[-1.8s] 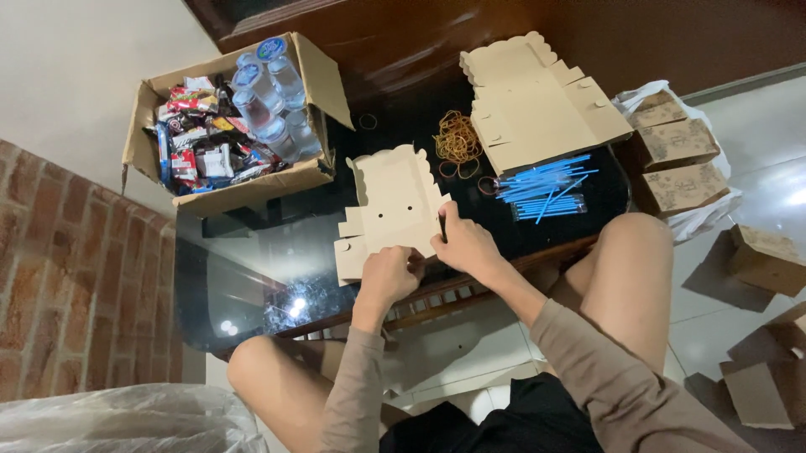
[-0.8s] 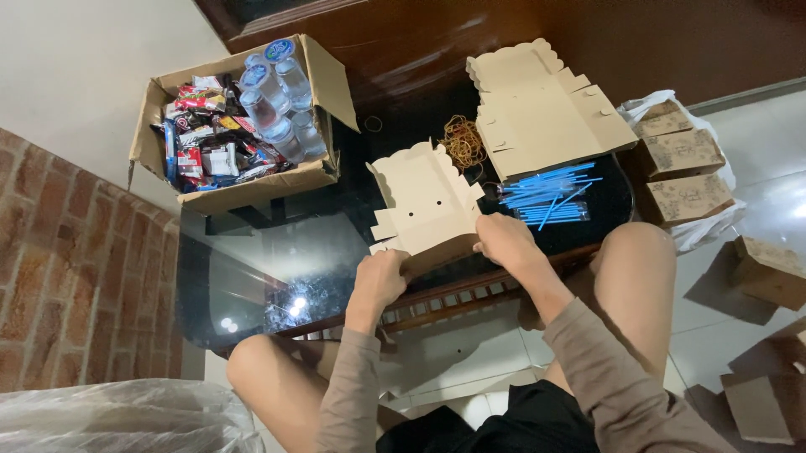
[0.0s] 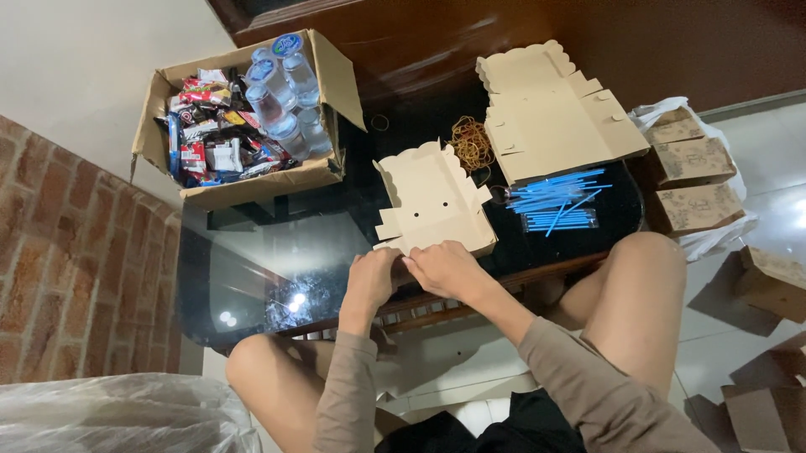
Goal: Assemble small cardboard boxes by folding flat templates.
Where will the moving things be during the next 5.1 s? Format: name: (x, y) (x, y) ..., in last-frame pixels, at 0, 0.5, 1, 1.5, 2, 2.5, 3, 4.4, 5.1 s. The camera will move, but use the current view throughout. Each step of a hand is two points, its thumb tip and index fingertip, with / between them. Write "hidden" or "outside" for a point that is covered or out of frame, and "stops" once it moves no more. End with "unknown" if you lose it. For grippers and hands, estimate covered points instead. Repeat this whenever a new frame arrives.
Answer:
left hand: (391, 284)/(401, 264) (401, 275)/(399, 248) (408, 243)/(410, 247) (372, 241)/(369, 248) (400, 251)/(403, 248) (404, 260)/(411, 258) (410, 260)/(413, 264) (407, 262)/(415, 268) (413, 264)/(416, 270)
right hand: (407, 262)/(418, 264) (411, 254)/(430, 278) (411, 253)/(433, 278) (414, 254)/(436, 281) (417, 248)/(426, 264) (417, 258)/(416, 252) (419, 257)/(421, 265) stops

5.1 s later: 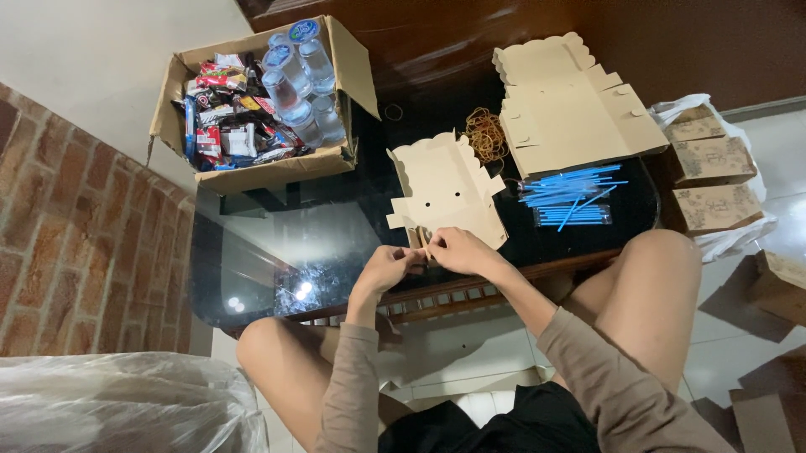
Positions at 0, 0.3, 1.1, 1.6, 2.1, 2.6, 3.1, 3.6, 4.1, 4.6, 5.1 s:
left hand: (423, 254)/(426, 260) (428, 250)/(424, 261) (413, 253)/(420, 256) (429, 241)/(427, 262) (423, 241)/(423, 260) (428, 240)/(427, 262) (424, 241)/(423, 256) (419, 245)/(413, 256) (383, 225)/(381, 226) (393, 239)/(397, 233) (396, 240)/(405, 228)
right hand: (430, 247)/(435, 258) (430, 246)/(434, 257) (426, 250)/(427, 255) (427, 252)/(432, 255) (427, 251)/(432, 254) (431, 249)/(431, 258) (434, 260)/(445, 272) (416, 256)/(441, 279) (429, 245)/(426, 232) (433, 252)/(421, 208) (428, 256)/(416, 223)

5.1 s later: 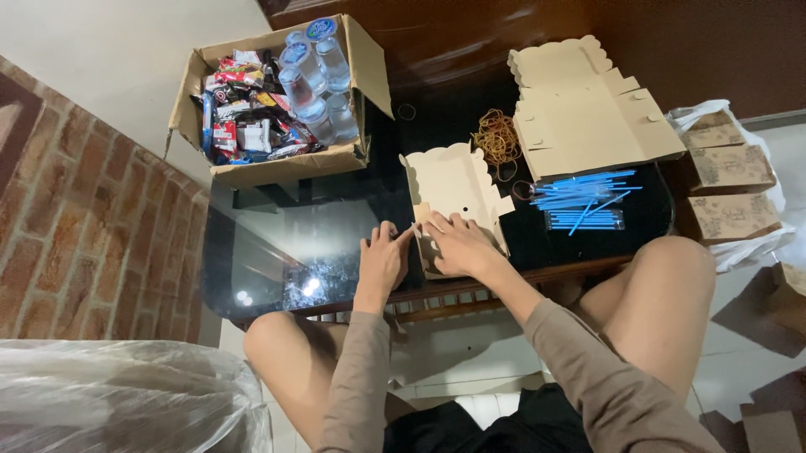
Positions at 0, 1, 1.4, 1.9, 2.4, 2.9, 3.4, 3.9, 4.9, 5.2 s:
left hand: (406, 243)/(415, 231) (419, 233)/(411, 212) (416, 232)/(417, 213) (414, 227)/(416, 214) (408, 229)/(419, 215) (414, 216)/(426, 208) (457, 241)/(463, 224) (454, 253)/(455, 241) (453, 263)/(462, 229) (455, 265)/(462, 229)
right hand: (438, 259)/(426, 226) (440, 242)/(417, 213) (442, 237)/(422, 221) (485, 216)/(472, 200) (518, 231)/(501, 211) (519, 238)/(497, 218) (512, 238)/(492, 224) (513, 235)/(490, 217) (507, 230)/(488, 221) (509, 230)/(489, 223)

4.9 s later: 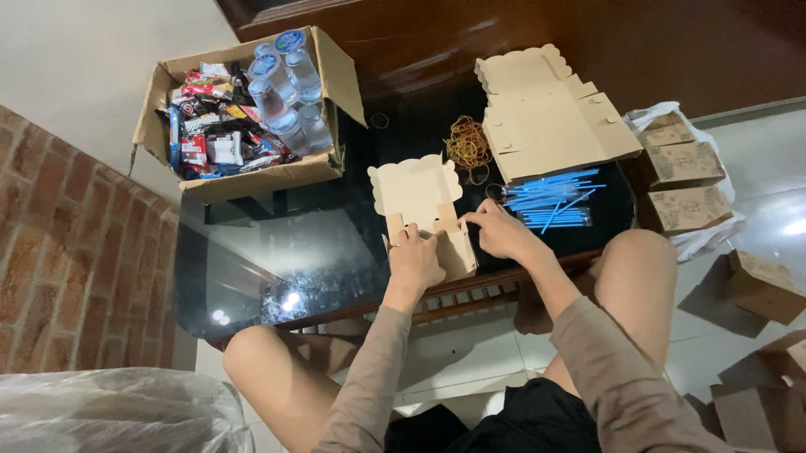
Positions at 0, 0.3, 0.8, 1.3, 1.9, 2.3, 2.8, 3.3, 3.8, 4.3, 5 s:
left hand: (433, 269)/(440, 235) (434, 271)/(440, 236) (432, 270)/(443, 256) (434, 267)/(444, 256) (430, 267)/(442, 249) (438, 267)/(433, 239) (458, 233)/(455, 219) (456, 237)/(463, 216) (457, 234)/(458, 214) (457, 237)/(456, 214) (461, 238)/(463, 219)
right hand: (484, 234)/(465, 226) (485, 234)/(466, 228) (481, 226)/(464, 210) (477, 225)/(448, 212) (483, 226)/(472, 204) (480, 232)/(463, 207) (473, 220)/(472, 215) (452, 220)/(468, 214) (475, 224)/(472, 228) (474, 222)/(474, 233) (462, 225)/(471, 232)

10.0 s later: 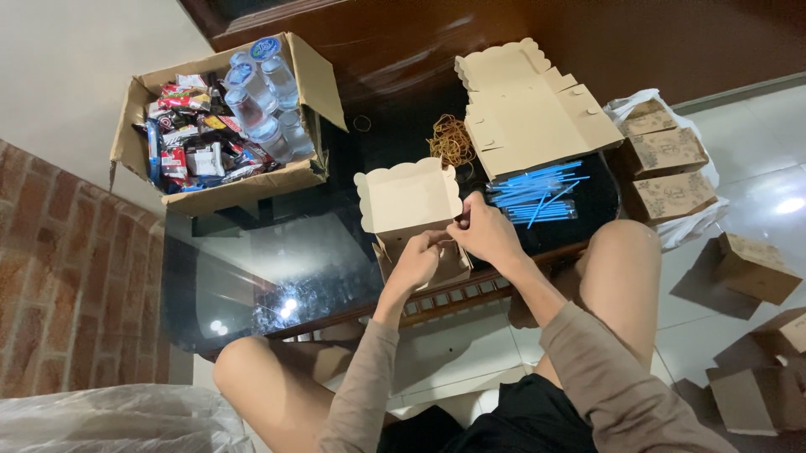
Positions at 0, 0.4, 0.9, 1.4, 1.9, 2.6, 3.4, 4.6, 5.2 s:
small kraft cardboard box template: (413, 223) (416, 221) (418, 226) (422, 225) (436, 223) stops
left hand: (438, 247)/(452, 231) (444, 246)/(453, 236) (375, 245)/(364, 242) (395, 248)/(387, 244) (400, 246)/(402, 241) (397, 247)/(401, 250) (391, 252)/(392, 251) (397, 251)/(393, 256) (401, 247)/(389, 253)
right hand: (452, 226)/(465, 219) (454, 231)/(464, 207) (459, 228)/(465, 206) (455, 218)/(464, 195) (410, 248)/(396, 238) (414, 250)/(405, 241) (411, 242)/(402, 239) (403, 237)/(403, 244) (405, 248)/(405, 249)

